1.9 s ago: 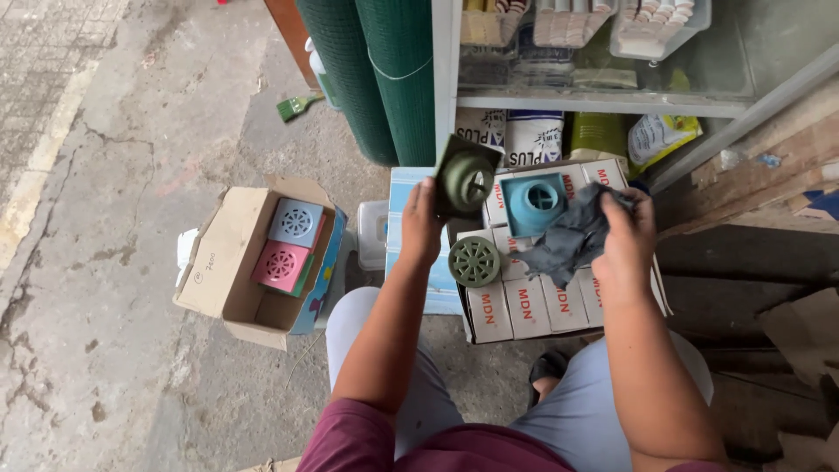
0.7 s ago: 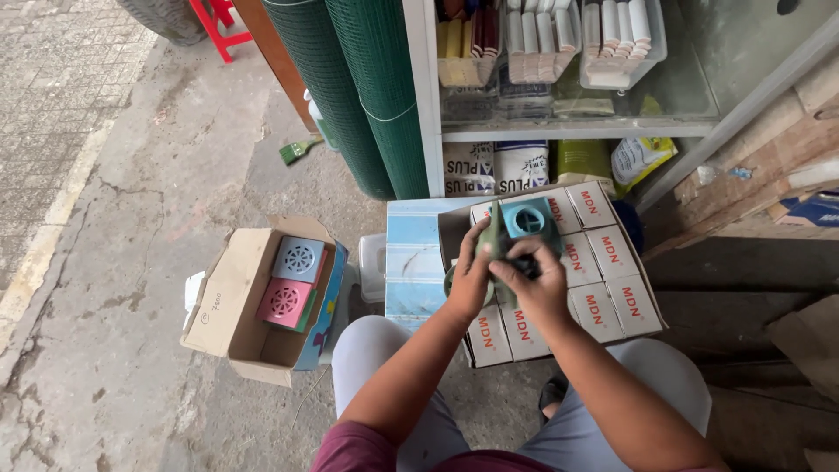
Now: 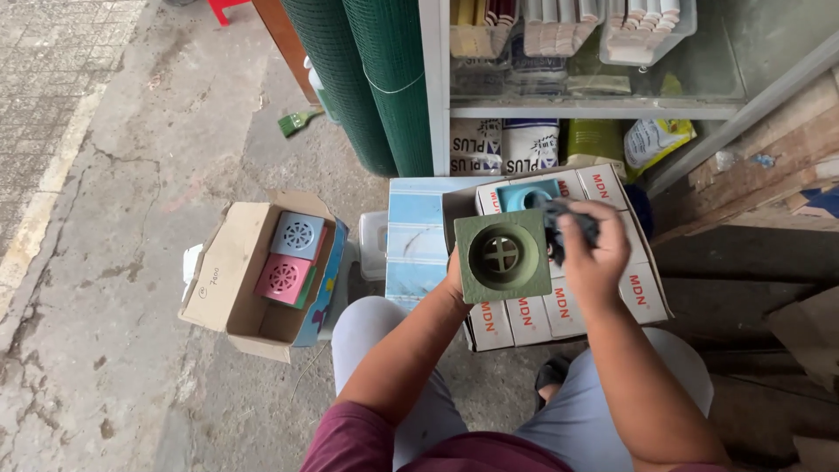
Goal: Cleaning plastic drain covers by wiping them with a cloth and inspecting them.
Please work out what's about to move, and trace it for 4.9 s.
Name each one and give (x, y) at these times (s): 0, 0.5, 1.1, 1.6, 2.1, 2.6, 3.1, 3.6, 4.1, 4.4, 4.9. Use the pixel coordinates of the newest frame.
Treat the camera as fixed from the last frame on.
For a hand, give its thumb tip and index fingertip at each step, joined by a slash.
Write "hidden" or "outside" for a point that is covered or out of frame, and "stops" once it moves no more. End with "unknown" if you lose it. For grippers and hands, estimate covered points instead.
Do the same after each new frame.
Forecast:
green square plastic drain body: (502, 256) (481, 240) (489, 247) (513, 246) (489, 242) (498, 238) (511, 254) (503, 247) (508, 253) (527, 266) (500, 251)
dark grey cloth: (569, 229) (523, 263) (503, 244) (518, 312) (549, 253) (583, 224) (535, 232) (578, 270) (621, 228) (587, 233) (520, 247)
left hand: (481, 234)/(487, 224) (480, 236)/(483, 226) (470, 218)/(481, 210) (502, 238)/(511, 220) (484, 221)/(499, 214) (482, 221)/(497, 217) (491, 224)/(507, 226) (488, 228)/(501, 222) (497, 231)/(515, 232) (517, 235)/(538, 241) (478, 224)/(488, 218)
right hand: (562, 214)/(572, 210) (520, 264)/(510, 256) (510, 250)/(504, 229) (514, 261)/(516, 239) (577, 209)/(589, 208) (607, 204)/(628, 195) (529, 233)/(545, 220) (579, 231)/(592, 218) (664, 193)/(653, 185) (629, 206)/(634, 211) (519, 268)/(515, 216)

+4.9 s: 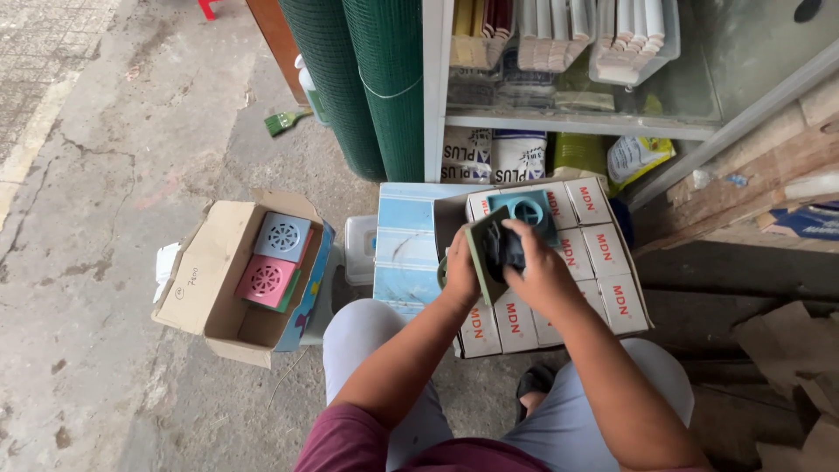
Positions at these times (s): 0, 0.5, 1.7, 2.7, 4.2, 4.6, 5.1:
green square plastic drain body: (488, 254) (510, 252) (517, 281) (461, 223) (484, 243) (488, 277) (485, 254)
dark grey cloth: (509, 250) (540, 251) (559, 233) (497, 277) (481, 279) (499, 249) (577, 233)
left hand: (467, 227)/(477, 222) (514, 264)/(508, 230) (513, 280)/(518, 254) (430, 215)/(435, 203) (469, 245)/(479, 240) (490, 244)/(502, 245) (476, 232)/(490, 235)
right hand: (506, 271)/(504, 220) (538, 238)/(523, 230) (565, 229)/(571, 222) (497, 251)/(499, 241) (465, 278)/(467, 263) (482, 245)/(487, 232) (588, 203)/(604, 200)

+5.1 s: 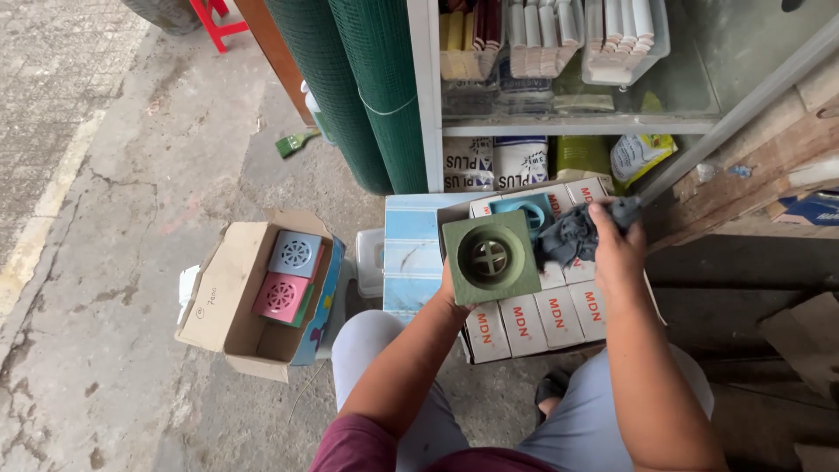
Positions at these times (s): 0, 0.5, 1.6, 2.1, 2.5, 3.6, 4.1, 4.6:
green square plastic drain body: (490, 258) (520, 229) (500, 269) (488, 267) (498, 277) (507, 278) (515, 292) (500, 266)
dark grey cloth: (582, 232) (571, 243) (556, 244) (579, 239) (534, 241) (572, 240) (535, 260) (494, 297)
left hand: (480, 237)/(495, 239) (459, 218)/(476, 213) (475, 251)/(523, 248) (472, 247)/(528, 240) (488, 244)/(524, 234) (490, 253)/(541, 256) (512, 258)/(534, 264) (497, 257)/(511, 270)
right hand: (590, 201)/(606, 198) (531, 235)/(556, 234) (553, 226)/(570, 210) (599, 213)/(607, 204) (510, 252)/(536, 229) (553, 242)/(560, 223) (536, 271)/(534, 249) (508, 299)/(490, 276)

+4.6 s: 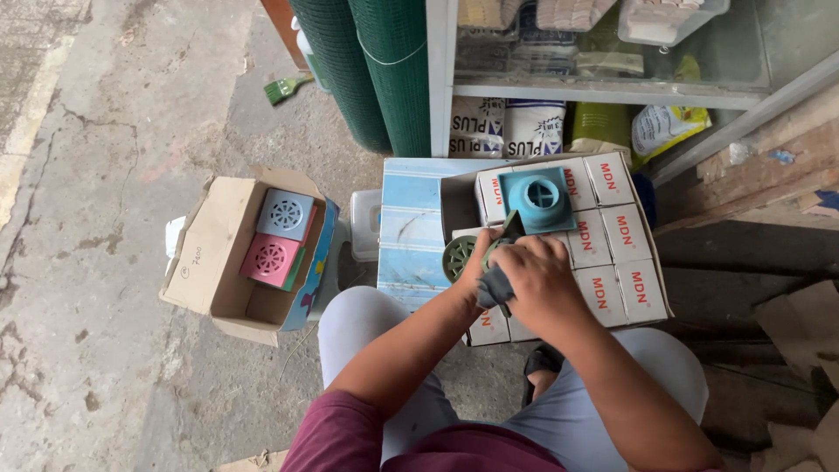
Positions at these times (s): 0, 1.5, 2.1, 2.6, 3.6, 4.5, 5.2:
green square plastic drain body: (502, 249) (479, 234) (486, 249) (509, 281) (501, 262) (486, 250) (470, 238)
dark grey cloth: (494, 285) (573, 246) (550, 246) (560, 260) (576, 233) (551, 230) (536, 244)
left hand: (500, 239)/(514, 253) (433, 205)/(495, 192) (458, 231)/(519, 217) (497, 259)/(536, 248) (472, 236)/(520, 234) (452, 229)/(510, 219) (434, 216)/(485, 204)
right hand: (509, 286)/(492, 263) (561, 230)/(587, 229) (536, 245)/(553, 235) (548, 254)/(555, 241) (572, 233)/(584, 216) (543, 241)/(551, 223) (536, 272)/(526, 225)

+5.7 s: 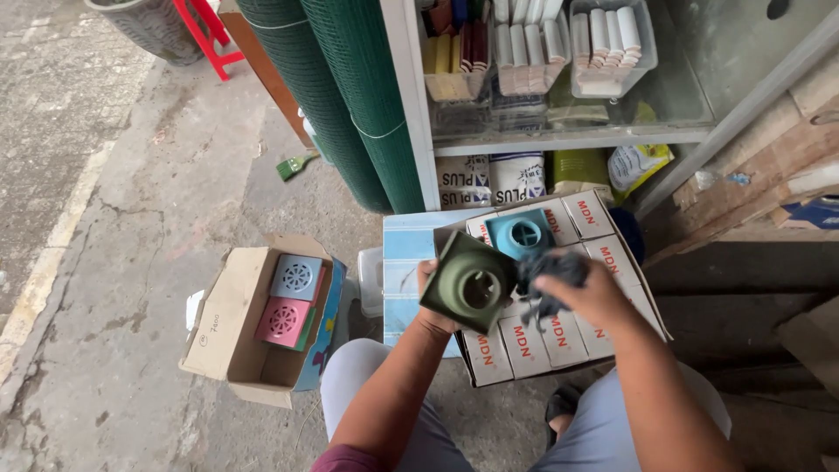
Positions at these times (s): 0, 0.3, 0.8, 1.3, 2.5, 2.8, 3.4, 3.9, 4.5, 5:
green square plastic drain body: (471, 282) (471, 286) (501, 281) (494, 286) (493, 271) (460, 249) (482, 255) (499, 269) (464, 245) (449, 246)
dark grey cloth: (552, 279) (563, 260) (556, 271) (530, 279) (553, 259) (531, 289) (546, 276) (570, 255) (514, 296) (485, 295)
left hand: (437, 264)/(489, 245) (439, 270)/(486, 253) (511, 319)/(493, 262) (507, 302)/(489, 274) (504, 284)/(478, 245) (451, 255)/(450, 239) (475, 263)/(477, 233) (497, 278)/(477, 250) (446, 246)/(475, 253) (427, 256)/(479, 254)
right hand: (538, 283)/(547, 262) (547, 259)/(543, 244) (548, 274)/(543, 252) (525, 287)/(514, 264) (535, 259)/(546, 243) (515, 291)/(516, 271) (518, 270)/(536, 247) (537, 250)/(550, 230) (496, 297)/(495, 273) (479, 301)/(466, 281)

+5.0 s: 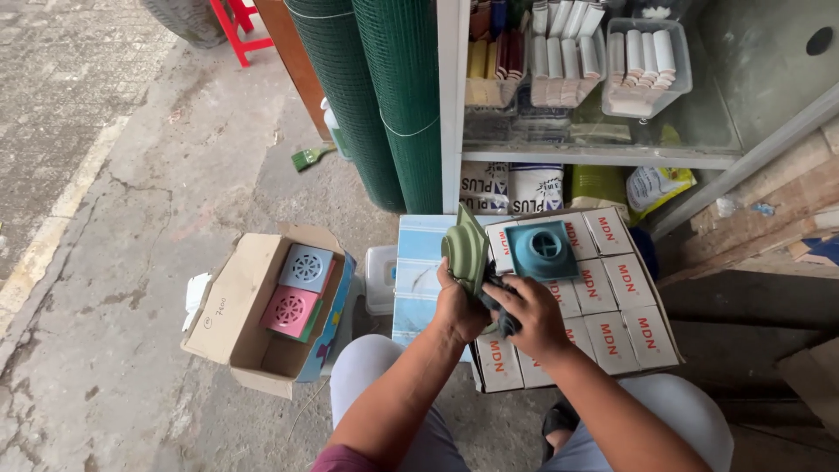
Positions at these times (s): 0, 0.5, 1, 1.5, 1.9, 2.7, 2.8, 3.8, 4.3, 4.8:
green square plastic drain body: (465, 250) (497, 258) (511, 262) (497, 260) (520, 276) (510, 269) (515, 271) (473, 257) (481, 266) (516, 266)
dark grey cloth: (499, 302) (519, 282) (583, 271) (529, 291) (574, 275) (586, 278) (598, 276) (560, 363) stops
round green drain grate: (492, 307) (492, 307) (492, 307) (492, 307) (492, 307) (492, 307) (492, 307) (492, 307) (580, 265) (534, 282)
left hand: (442, 258)/(494, 261) (478, 264)/(510, 292) (482, 272)/(494, 277) (479, 268)/(484, 278) (495, 267)/(500, 271) (479, 261)/(489, 263) (482, 262)/(492, 261) (472, 279)/(475, 279) (477, 286)/(483, 288) (508, 287)/(476, 260)
right hand: (493, 307)/(483, 286) (519, 285)/(513, 272) (580, 265)/(582, 249) (509, 296)/(516, 280) (558, 252)/(568, 250) (561, 267)/(564, 258) (570, 261)/(575, 253) (472, 336)/(483, 297) (555, 274)/(593, 242) (517, 282)/(527, 261)

